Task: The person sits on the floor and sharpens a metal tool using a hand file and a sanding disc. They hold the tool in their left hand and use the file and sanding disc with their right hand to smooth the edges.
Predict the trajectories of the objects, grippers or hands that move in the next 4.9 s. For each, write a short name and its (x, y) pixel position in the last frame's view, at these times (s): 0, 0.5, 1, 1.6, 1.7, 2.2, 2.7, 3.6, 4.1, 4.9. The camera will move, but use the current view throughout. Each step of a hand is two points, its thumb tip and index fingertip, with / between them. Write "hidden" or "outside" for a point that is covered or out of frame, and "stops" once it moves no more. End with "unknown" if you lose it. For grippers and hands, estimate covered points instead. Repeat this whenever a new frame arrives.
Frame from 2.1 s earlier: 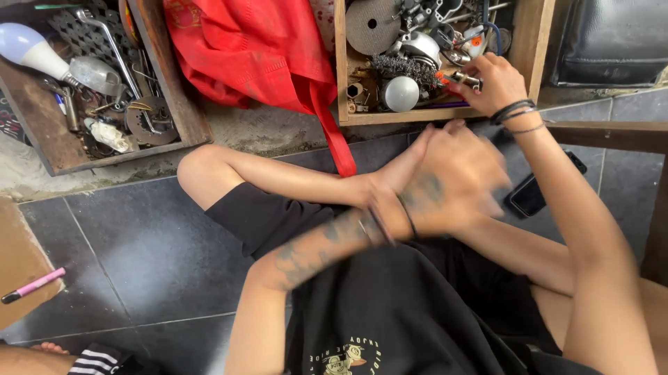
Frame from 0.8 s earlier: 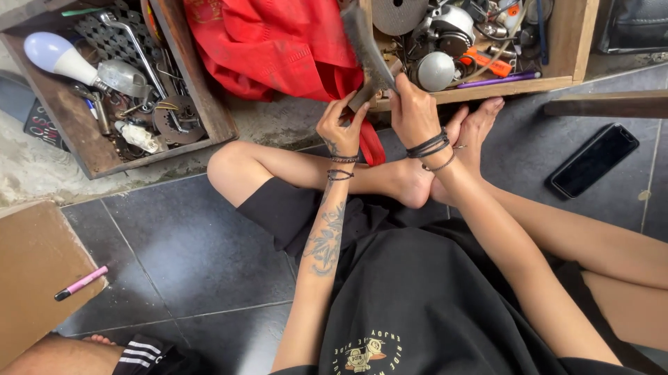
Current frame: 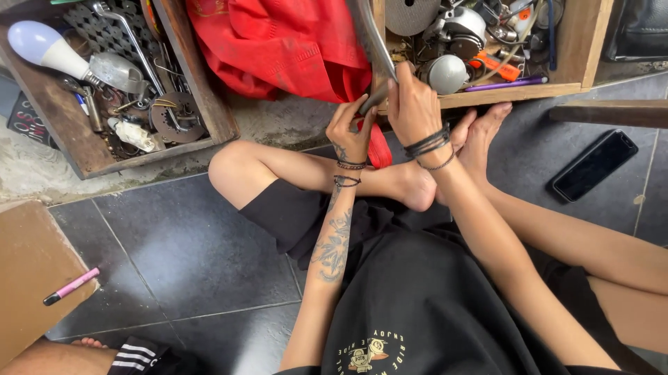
rusty metal tube with holes: (374, 99) (372, 100) (386, 91) (387, 100) (385, 102) (386, 102) (379, 113) (384, 102) (377, 92) (375, 89)
wire brush with red handle: (388, 69) (400, 104) (438, 118) (412, 110) (411, 113) (423, 102) (405, 109) (404, 84) (400, 98) (390, 84)
left hand: (374, 104)/(365, 94) (377, 104)/(366, 95) (380, 108)/(368, 99) (390, 119)/(377, 100) (389, 115)/(379, 99) (381, 125)/(372, 106) (385, 122)/(377, 111) (385, 123)/(377, 109) (374, 116)/(369, 105) (377, 111)/(369, 109)
right hand: (394, 79)/(396, 84) (402, 116)/(407, 117) (434, 129)/(448, 116) (413, 127)/(419, 90) (414, 130)/(417, 100) (423, 115)/(434, 78) (412, 126)/(413, 88) (415, 100)/(412, 63) (414, 107)/(413, 69) (411, 103)/(386, 81)

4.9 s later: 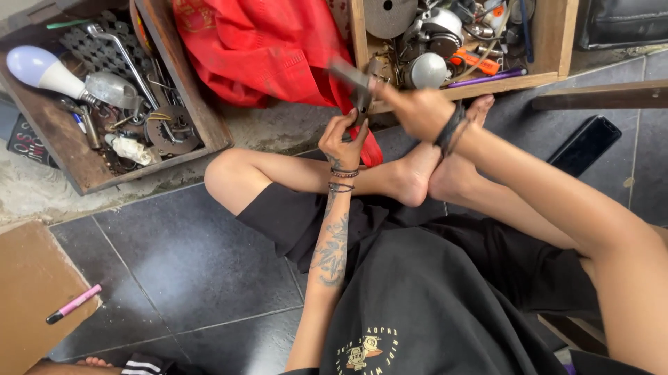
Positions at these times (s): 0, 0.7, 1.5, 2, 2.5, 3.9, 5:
rusty metal tube with holes: (364, 94) (364, 90) (364, 95) (366, 90) (367, 90) (368, 93) (370, 75)
wire brush with red handle: (378, 89) (381, 62) (372, 84) (362, 109) (363, 106) (367, 102) (417, 86)
left hand: (368, 115)/(360, 114) (366, 120)/(357, 113) (364, 122)/(356, 116) (362, 115)/(356, 112) (366, 124)/(356, 116) (359, 118)/(352, 113) (360, 58)/(349, 59)
right hand: (400, 106)/(374, 85) (397, 99)/(375, 76) (393, 92)/(376, 66) (390, 103)/(359, 83) (387, 114)/(360, 95) (393, 97)/(380, 65) (415, 95)/(420, 62)

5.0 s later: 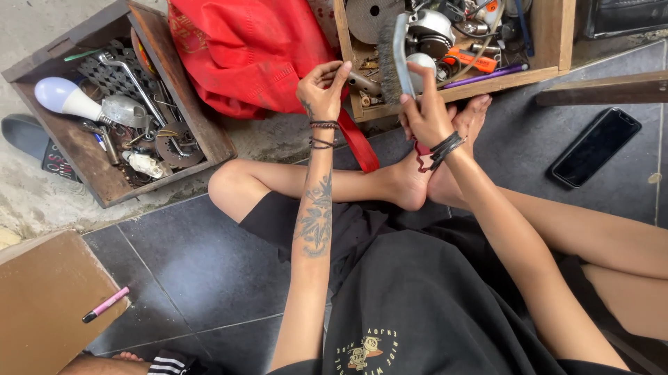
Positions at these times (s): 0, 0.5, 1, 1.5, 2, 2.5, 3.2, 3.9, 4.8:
rusty metal tube with holes: (361, 80) (361, 89) (364, 78) (344, 107) (351, 108) (357, 101) (358, 106) (357, 105) (353, 108)
wire brush with red handle: (407, 89) (395, 110) (395, 115) (385, 116) (377, 110) (372, 75) (374, 78) (378, 46) (364, 72)
left hand: (348, 65)/(340, 66) (381, 94)/(367, 80) (365, 103)/(353, 89) (351, 130)/(339, 115) (357, 124)/(345, 106) (357, 124)/(350, 112) (359, 127)/(352, 116) (360, 124)/(351, 112) (358, 125)/(346, 113)
right hand: (405, 98)/(409, 65) (396, 116)/(394, 85) (396, 122)/(391, 93) (392, 123)/(386, 89) (389, 118)/(380, 86) (385, 87)/(367, 54) (385, 84)/(363, 60) (388, 64)/(369, 43) (380, 72)/(355, 42)

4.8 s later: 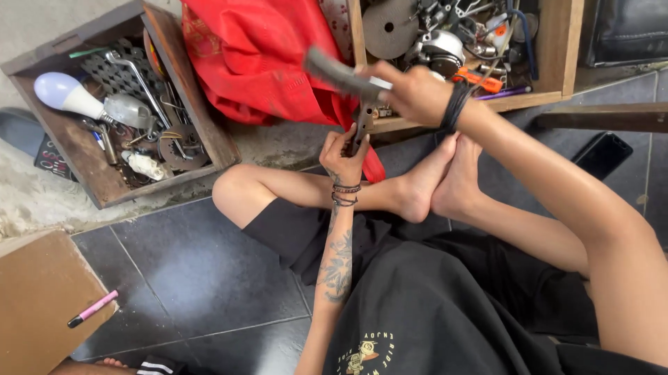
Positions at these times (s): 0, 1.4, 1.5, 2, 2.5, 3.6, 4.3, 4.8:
wire brush with red handle: (378, 89) (377, 84) (387, 68) (391, 71) (400, 64) (386, 70) (394, 84) (382, 97)
left hand: (367, 140)/(357, 127) (357, 134)/(357, 131) (357, 136)/(357, 131) (357, 136)/(358, 128) (357, 139)/(356, 139) (355, 126)/(352, 122) (350, 127)/(349, 119) (341, 131)/(352, 134)
right hand: (393, 89)/(372, 60) (388, 104)/(370, 80) (399, 83)/(380, 58) (400, 88)/(383, 62) (403, 79)/(388, 49) (401, 74)/(384, 43) (403, 93)/(394, 56) (392, 105)/(373, 78)

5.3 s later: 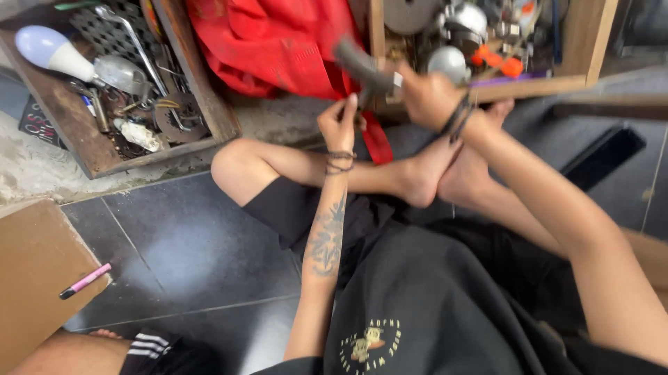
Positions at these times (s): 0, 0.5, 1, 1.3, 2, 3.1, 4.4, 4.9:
rusty metal tube with holes: (365, 96) (362, 103) (379, 90) (379, 97) (377, 109) (384, 110) (371, 88) (380, 91)
wire brush with red handle: (390, 80) (398, 75) (391, 102) (399, 71) (408, 92) (410, 100) (411, 121) (425, 104)
left hand: (356, 104)/(362, 111) (363, 121)/(353, 105) (379, 116)/(366, 115) (378, 124)/(368, 118) (378, 131)/(368, 125) (388, 125)/(375, 122) (385, 83)/(355, 56) (378, 106)/(369, 94)
right hand: (409, 98)/(385, 71) (409, 85)/(392, 56) (400, 106)/(387, 85) (415, 98)/(398, 74) (415, 102)/(412, 65) (416, 111)/(416, 70) (411, 131)/(415, 98) (427, 115)/(432, 82)

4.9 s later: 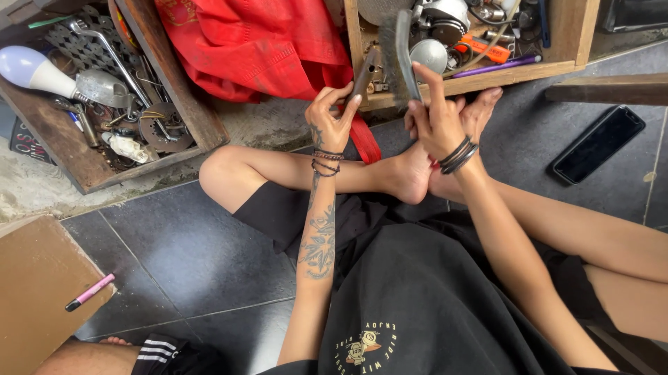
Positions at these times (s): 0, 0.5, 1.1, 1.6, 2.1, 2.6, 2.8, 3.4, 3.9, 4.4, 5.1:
wire brush with red handle: (412, 89) (391, 50) (386, 55) (382, 73) (380, 89) (383, 73) (381, 87) (385, 102) (386, 75) (386, 78) (387, 64)
left hand: (363, 93)/(353, 80) (358, 99)/(351, 88) (359, 97)/(354, 87) (354, 90)/(350, 80) (354, 96)/(351, 87) (356, 95)/(354, 90) (355, 90)/(353, 85) (356, 88)/(350, 83) (358, 97)/(352, 92) stops
right hand: (415, 100)/(419, 63) (405, 71)/(388, 39) (397, 73)/(383, 40) (390, 83)/(385, 42) (383, 102)/(386, 64) (384, 88)/(388, 53) (383, 95)/(386, 59) (385, 103)/(394, 69) (383, 98)/(395, 63) (389, 92)/(392, 58) (391, 85)/(394, 48)

